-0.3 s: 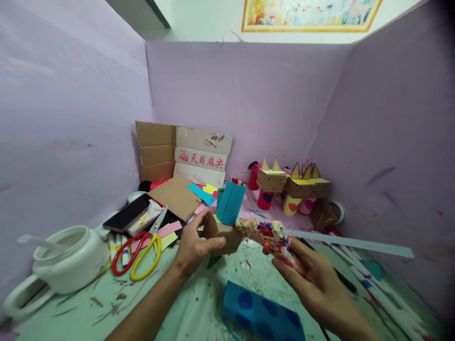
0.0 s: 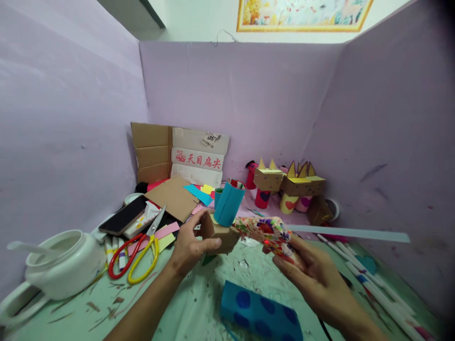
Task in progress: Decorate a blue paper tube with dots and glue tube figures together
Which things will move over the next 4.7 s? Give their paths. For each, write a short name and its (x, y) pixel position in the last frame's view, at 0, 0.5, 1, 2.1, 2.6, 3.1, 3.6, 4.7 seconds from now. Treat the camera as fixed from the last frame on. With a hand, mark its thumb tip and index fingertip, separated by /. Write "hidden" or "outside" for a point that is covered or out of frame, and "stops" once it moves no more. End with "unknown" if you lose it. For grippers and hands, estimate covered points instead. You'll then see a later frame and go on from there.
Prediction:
cardboard cat figure with blue tube body: (223, 224) (226, 227) (223, 230) (224, 232) (238, 226) (239, 223) (226, 222) (217, 231)
colorful patterned hot glue gun: (267, 234) (276, 231) (287, 232) (291, 217) (283, 217) (287, 218) (284, 216) (288, 235)
left hand: (220, 239)/(212, 209) (216, 238)/(221, 214) (210, 234)/(217, 222) (205, 237)/(217, 228) (226, 232)/(225, 220) (236, 252)/(221, 213) (229, 252)/(225, 215) (201, 254)/(223, 228)
right hand: (271, 253)/(261, 241) (277, 253)/(263, 233) (282, 255)/(269, 244) (269, 239)/(271, 228) (254, 240)/(262, 221) (254, 239)/(264, 220) (262, 234)/(265, 228) (273, 257)/(262, 251)

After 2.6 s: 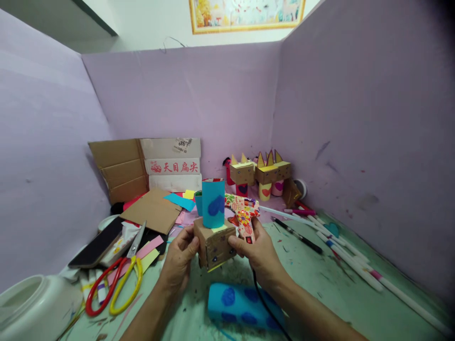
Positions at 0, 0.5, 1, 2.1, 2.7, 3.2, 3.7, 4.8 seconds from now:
cardboard cat figure with blue tube body: (214, 227) (214, 224) (202, 226) (194, 237) (194, 236) (195, 236) (197, 237) (187, 234)
colorful patterned hot glue gun: (242, 211) (244, 211) (243, 210) (240, 231) (243, 232) (242, 235) (240, 239) (258, 231)
left hand: (201, 237)/(203, 224) (212, 254)/(198, 218) (206, 256)/(202, 219) (180, 265)/(199, 232) (180, 266)/(199, 227) unknown
right hand: (228, 237)/(237, 216) (228, 236)/(238, 215) (235, 230)/(240, 222) (244, 249)/(235, 246) (246, 251)/(245, 253) (246, 253)/(245, 257) (243, 260)/(243, 262) (245, 229)/(247, 211)

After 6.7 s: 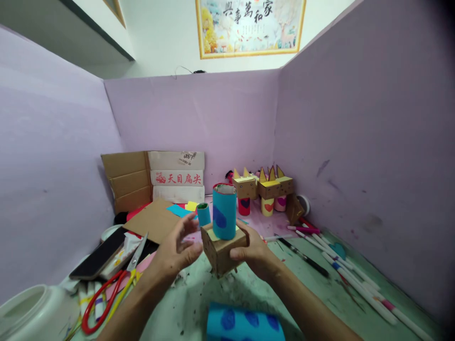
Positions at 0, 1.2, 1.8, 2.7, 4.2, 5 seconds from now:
cardboard cat figure with blue tube body: (224, 233) (212, 245) (210, 251) (210, 245) (189, 234) (184, 234)
left hand: (199, 238)/(195, 215) (205, 279)/(201, 237) (216, 290)/(200, 239) (205, 281)/(196, 234) (199, 259)/(176, 232) (189, 255)/(179, 233)
right hand: (231, 259)/(218, 221) (210, 216)/(213, 193) (197, 222)/(199, 207) (194, 223)/(206, 176) (203, 298)/(199, 252) (254, 259)/(267, 261)

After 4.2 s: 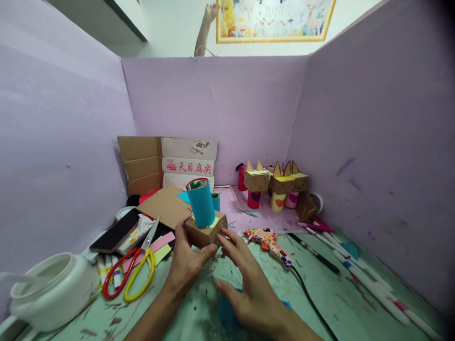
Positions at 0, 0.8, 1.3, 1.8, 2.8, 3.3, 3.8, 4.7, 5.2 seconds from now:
cardboard cat figure with blue tube body: (204, 219) (199, 219) (204, 223) (210, 227) (215, 231) (215, 231) (217, 232) (210, 229) (208, 229)
colorful patterned hot glue gun: (264, 239) (265, 238) (262, 218) (254, 233) (256, 236) (256, 238) (259, 239) (262, 228) (267, 217)
left hand: (215, 243)/(191, 216) (205, 238)/(192, 218) (207, 244)/(200, 218) (210, 251)/(203, 217) (212, 255)/(209, 220) (213, 254)/(207, 218) (215, 254)/(202, 218) (205, 252)/(206, 224) (199, 250)/(202, 226)
right hand: (219, 279)/(217, 236) (264, 250)/(276, 252) (258, 238)/(257, 233) (257, 249)/(246, 239) (257, 252)/(257, 255) (256, 254)/(257, 257) (260, 255)/(265, 257) (261, 236)/(265, 241) (263, 227)/(263, 226)

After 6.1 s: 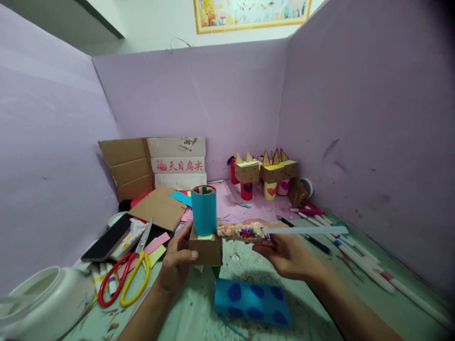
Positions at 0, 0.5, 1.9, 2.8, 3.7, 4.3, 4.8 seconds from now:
cardboard cat figure with blue tube body: (205, 231) (201, 229) (212, 234) (203, 224) (194, 217) (216, 242) (220, 231)
colorful patterned hot glue gun: (247, 232) (252, 215) hidden (258, 227) stops
left hand: (196, 254)/(202, 222) (191, 250)/(197, 221) (210, 255)/(202, 218) (200, 244)/(196, 214) (193, 236)/(183, 209) (190, 245)/(192, 224) (193, 239)/(187, 214)
right hand: (252, 249)/(250, 245) (254, 232)/(252, 227) (202, 206)/(192, 190) (209, 214)/(205, 188) unknown

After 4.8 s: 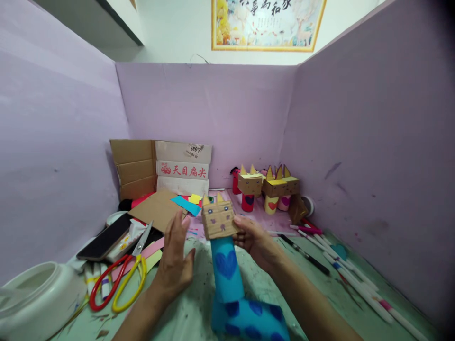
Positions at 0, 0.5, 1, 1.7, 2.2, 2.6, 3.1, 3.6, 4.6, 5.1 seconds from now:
cardboard cat figure with blue tube body: (223, 241) (211, 247) (209, 245) (197, 231) (219, 217) (231, 220) (227, 226) (233, 217) (218, 223) (227, 226)
left hand: (194, 246)/(192, 221) (197, 241)/(199, 220) (202, 241)/(195, 211) (190, 226)/(182, 212) (214, 211)/(202, 192) (226, 219)/(215, 198) (220, 228)/(213, 206) (215, 227)/(207, 197) (233, 255)/(228, 241) (236, 257)/(227, 239)
right hand: (231, 219)/(229, 219) (225, 232)/(226, 215) (224, 238)/(225, 215) (237, 220)/(238, 213) (209, 270)/(215, 231) (219, 260)/(224, 247) (220, 264)/(219, 258) (219, 262)/(218, 253) (237, 265)/(225, 234) (237, 236)/(248, 203)

